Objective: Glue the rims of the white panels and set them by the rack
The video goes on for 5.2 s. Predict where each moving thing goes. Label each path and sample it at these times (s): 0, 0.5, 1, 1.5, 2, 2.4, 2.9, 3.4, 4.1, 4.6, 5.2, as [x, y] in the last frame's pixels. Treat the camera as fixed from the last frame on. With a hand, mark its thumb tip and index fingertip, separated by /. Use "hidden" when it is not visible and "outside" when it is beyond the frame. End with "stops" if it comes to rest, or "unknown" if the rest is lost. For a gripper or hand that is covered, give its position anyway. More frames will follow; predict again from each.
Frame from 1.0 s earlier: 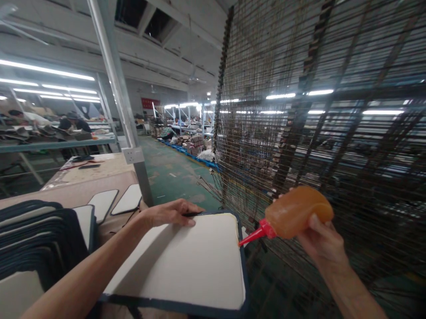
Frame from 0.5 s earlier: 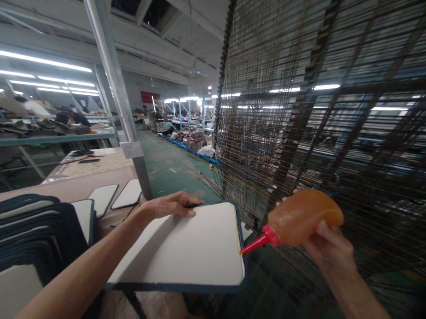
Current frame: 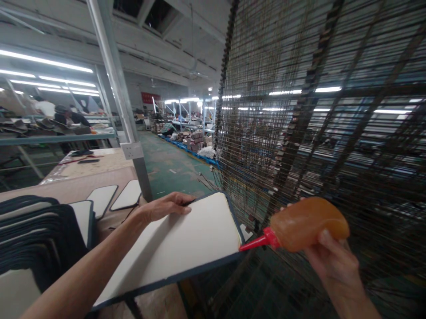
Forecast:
white panel with dark blue rim: [180, 248] [183, 247] [175, 250] [167, 252] [168, 252] [169, 255] [165, 256] [167, 254] [171, 237] [169, 226] [177, 208]
amber glue bottle with red nozzle: [305, 225] [301, 222] [289, 215] [271, 214] [266, 219] [264, 225] [259, 229] [257, 234] [249, 246] [252, 250] [240, 257]
left hand: [193, 212]/[205, 209] [189, 212]/[200, 207] [179, 216]/[190, 210] [170, 216]/[181, 211] [170, 215]/[181, 209] [170, 212]/[181, 207] [168, 210]/[175, 208] [170, 203]/[173, 204] [170, 197]/[170, 197] [164, 193]/[164, 194] [159, 189]/[155, 191]
right hand: [319, 225]/[313, 204] [312, 222]/[321, 214] [297, 214]/[306, 206] [279, 212]/[287, 206] [274, 217]/[279, 210] [271, 223]/[276, 213] [264, 230]/[272, 213] [261, 235]/[266, 217] [254, 247]/[258, 229] [256, 258]/[263, 238] [248, 253]/[252, 245]

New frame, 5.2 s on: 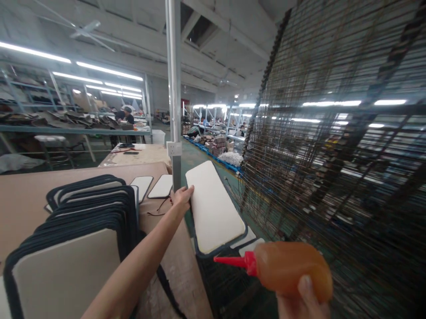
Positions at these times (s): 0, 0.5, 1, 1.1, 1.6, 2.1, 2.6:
white panel with dark blue rim: [213, 206] [224, 244] [215, 236] [219, 243] [209, 240] [198, 238] [198, 240]
amber glue bottle with red nozzle: [288, 269] [292, 214] [269, 257] [284, 224] [274, 224] [267, 234] [252, 249]
left hand: [200, 186]/[195, 187] [223, 210]/[227, 202] [211, 208]/[219, 196] [214, 213]/[224, 201] [204, 210]/[215, 197] [196, 209]/[208, 196] [198, 211]/[212, 196]
right hand: [298, 266]/[300, 260] [300, 213]/[305, 206] [279, 255]/[288, 238] [290, 226]/[297, 215] [281, 229]/[287, 217] [275, 236]/[281, 224] [258, 249]/[272, 234]

